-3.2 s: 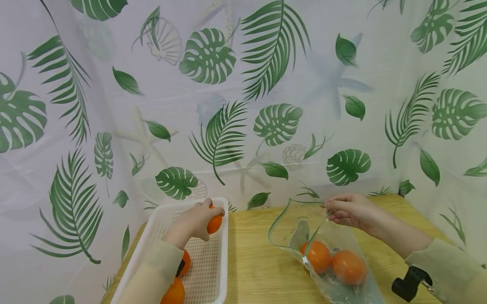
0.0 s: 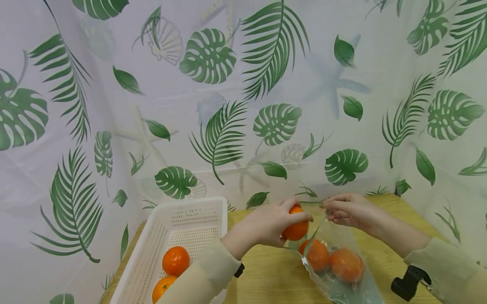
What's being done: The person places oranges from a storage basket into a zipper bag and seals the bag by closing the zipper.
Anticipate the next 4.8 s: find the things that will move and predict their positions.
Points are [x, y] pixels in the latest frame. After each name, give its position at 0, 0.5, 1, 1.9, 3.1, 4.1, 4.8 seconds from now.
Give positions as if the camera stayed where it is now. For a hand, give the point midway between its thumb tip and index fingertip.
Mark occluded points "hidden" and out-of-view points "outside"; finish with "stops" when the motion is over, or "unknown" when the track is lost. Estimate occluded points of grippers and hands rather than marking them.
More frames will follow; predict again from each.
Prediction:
orange: [294, 224] [302, 232] [305, 236] [339, 237] stops
left hand: [301, 224] [308, 233] [312, 236] [308, 230] [279, 227] [247, 223] [223, 227]
right hand: [322, 202] [322, 201] [323, 201] [323, 201] [326, 197] [326, 192] [327, 190]

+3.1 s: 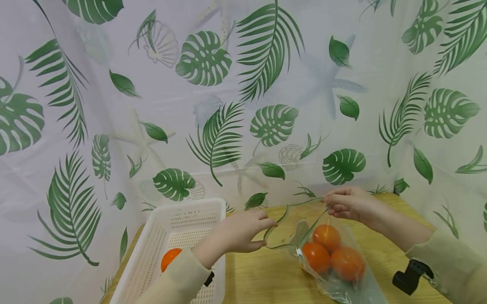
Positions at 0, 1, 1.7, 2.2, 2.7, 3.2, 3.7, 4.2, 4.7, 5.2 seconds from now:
left hand: [277, 228] [244, 224] [221, 228] [208, 232] [202, 238] [198, 246] [197, 250] [199, 253] [198, 257] [197, 256]

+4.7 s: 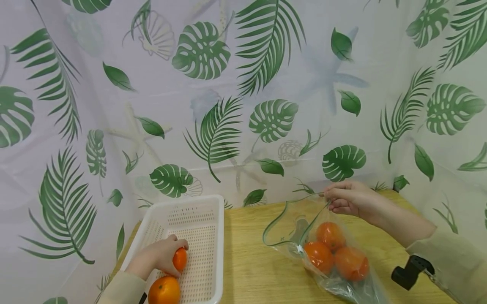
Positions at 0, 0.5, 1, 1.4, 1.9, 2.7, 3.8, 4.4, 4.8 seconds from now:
orange: [174, 260] [174, 259] [174, 259] [176, 256] [178, 249] [187, 230] [210, 222] [226, 218] [242, 220]
left hand: [196, 254] [194, 253] [193, 252] [195, 251] [197, 246] [205, 226] [225, 218] [241, 216] [255, 218]

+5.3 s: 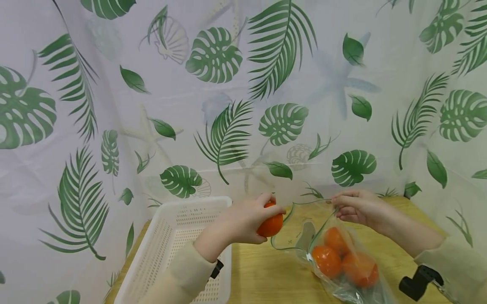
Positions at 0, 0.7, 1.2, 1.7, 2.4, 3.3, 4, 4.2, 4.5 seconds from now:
orange: [269, 220] [291, 224] [295, 228] [301, 234] [301, 255] stops
left hand: [280, 220] [300, 224] [305, 228] [310, 231] [314, 234] [307, 235] [288, 232] [282, 230] [273, 229]

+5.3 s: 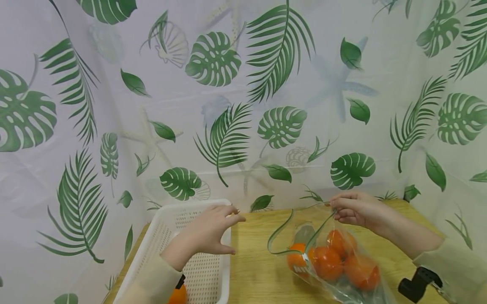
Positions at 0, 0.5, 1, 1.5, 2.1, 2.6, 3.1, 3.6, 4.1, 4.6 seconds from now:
left hand: [249, 229] [237, 229] [225, 234] [212, 236] [201, 240] [193, 253] [192, 263] [195, 273] unknown

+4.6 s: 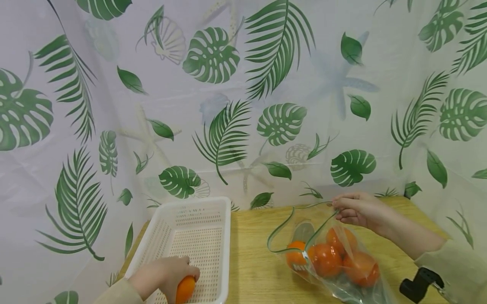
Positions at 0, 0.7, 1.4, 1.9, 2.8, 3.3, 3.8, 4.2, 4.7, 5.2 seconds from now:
orange: hidden [184, 274] [189, 250] [200, 234] [233, 219] [256, 215] [277, 217] [288, 222] [297, 230] [302, 234]

